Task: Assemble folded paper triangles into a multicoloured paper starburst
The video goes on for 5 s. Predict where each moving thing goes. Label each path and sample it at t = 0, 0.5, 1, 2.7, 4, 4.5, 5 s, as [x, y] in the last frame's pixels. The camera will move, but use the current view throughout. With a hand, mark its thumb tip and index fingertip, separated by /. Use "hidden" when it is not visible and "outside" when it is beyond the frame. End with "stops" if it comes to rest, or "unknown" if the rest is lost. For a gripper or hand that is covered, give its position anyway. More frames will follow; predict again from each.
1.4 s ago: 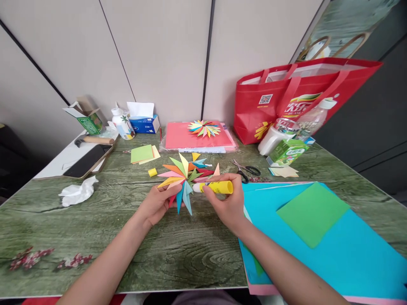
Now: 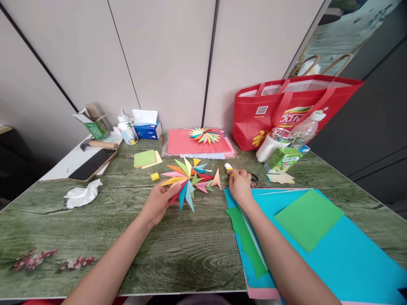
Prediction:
partly assembled multicoloured paper starburst: [182, 180] [189, 185] [191, 194] [176, 208] [178, 206] [176, 208] [174, 205]
left hand: [182, 186]/[184, 182] [186, 189]/[190, 187] [171, 181]/[171, 172] [179, 198]/[175, 197] [175, 184]/[172, 196] [175, 185]/[172, 197] [176, 187]/[172, 195]
right hand: [233, 176]/[228, 173] [204, 193]/[195, 182] [201, 196]/[201, 180] unknown

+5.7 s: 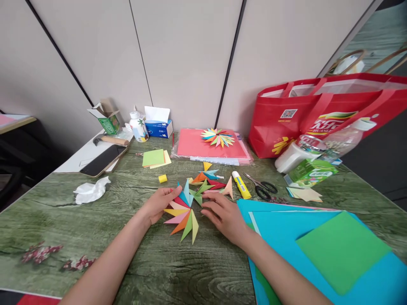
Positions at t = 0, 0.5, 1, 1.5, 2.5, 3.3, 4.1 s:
pale yellow folded paper triangle: hidden hidden hidden hidden hidden [211, 161] [236, 199]
right hand: [206, 211]/[202, 207] [209, 207]/[202, 200] [230, 192]/[226, 179] [246, 189]/[247, 177] [210, 191]/[202, 189] [215, 160]/[216, 159] [237, 190]/[237, 183]

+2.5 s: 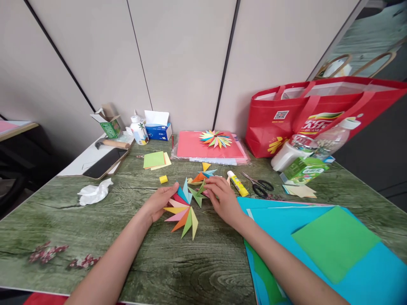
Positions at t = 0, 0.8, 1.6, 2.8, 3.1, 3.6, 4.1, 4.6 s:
pale yellow folded paper triangle: hidden [209, 160] [234, 197] [219, 196] [217, 195] [221, 209] stops
right hand: [209, 189]/[201, 187] [213, 159]/[213, 159] [234, 188]/[234, 181] [226, 192]/[225, 193] [223, 197]/[224, 195] [229, 191]/[225, 196] [242, 183]/[240, 181] [236, 190]/[231, 183]

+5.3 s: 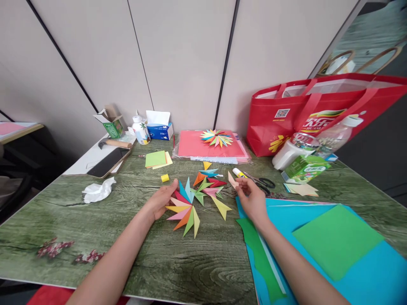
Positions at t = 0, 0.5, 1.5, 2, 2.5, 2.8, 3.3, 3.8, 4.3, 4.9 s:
peach folded paper triangle: [233, 180] [226, 194] [218, 213] [217, 219] stops
orange folded paper triangle: [199, 179] [199, 179] [199, 179] [199, 179] [199, 179] [197, 180] [198, 173] [198, 163] [234, 204] [220, 202]
golden yellow folded paper triangle: [207, 165] [207, 165] [207, 165] [207, 165] hidden hidden hidden hidden [234, 187] [228, 208]
right hand: [237, 187]/[235, 181] [228, 198]/[227, 194] [223, 217]/[219, 205] [226, 184]/[223, 183] [211, 171]/[202, 171] [196, 184]/[194, 181] [197, 188]/[192, 186] [197, 155]/[198, 153] [235, 190]/[232, 183] [228, 193]/[226, 187]

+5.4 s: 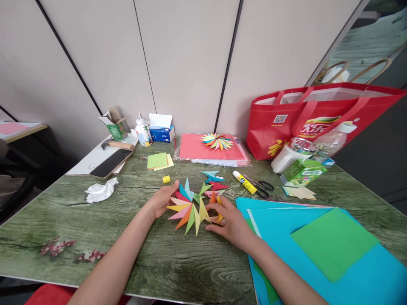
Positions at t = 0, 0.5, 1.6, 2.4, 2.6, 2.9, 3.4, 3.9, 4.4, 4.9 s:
pale yellow folded paper triangle: [203, 211] [208, 210] [207, 191] stops
orange folded paper triangle: [213, 199] [218, 193] [206, 180] stops
golden yellow folded paper triangle: [219, 208] hidden [218, 194] stops
pale green folded paper triangle: [197, 198] [197, 198] [197, 198] [197, 198] [197, 198] [197, 198] [200, 175] [214, 164] [219, 166] [200, 183]
left hand: [182, 182]/[183, 194] [182, 181]/[181, 195] [180, 180]/[181, 194] [181, 181]/[180, 193] [181, 180]/[180, 193] [181, 180]/[180, 193] [181, 181]/[180, 194] [181, 181]/[181, 194] [183, 183]/[182, 195] [188, 194]/[187, 195]
right hand: [209, 226]/[206, 210] [217, 207]/[212, 195] [216, 171]/[211, 164] [219, 177]/[209, 178] unknown

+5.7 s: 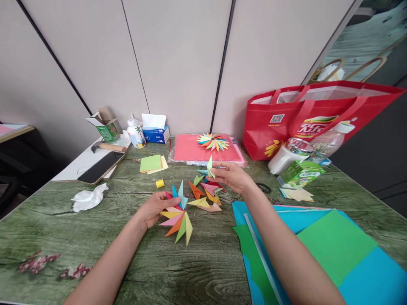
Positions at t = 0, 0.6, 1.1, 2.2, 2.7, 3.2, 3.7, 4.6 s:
pale green folded paper triangle: [210, 168] [198, 169] [206, 178] [197, 178] [204, 176] [211, 173] [209, 162] [185, 187]
right hand: [210, 171]/[212, 168] [197, 181]/[201, 171] [220, 187]/[218, 186] [206, 179]/[202, 177] [206, 186]/[195, 176] [213, 182]/[212, 175] [215, 171]/[213, 163] [185, 197]/[188, 196]

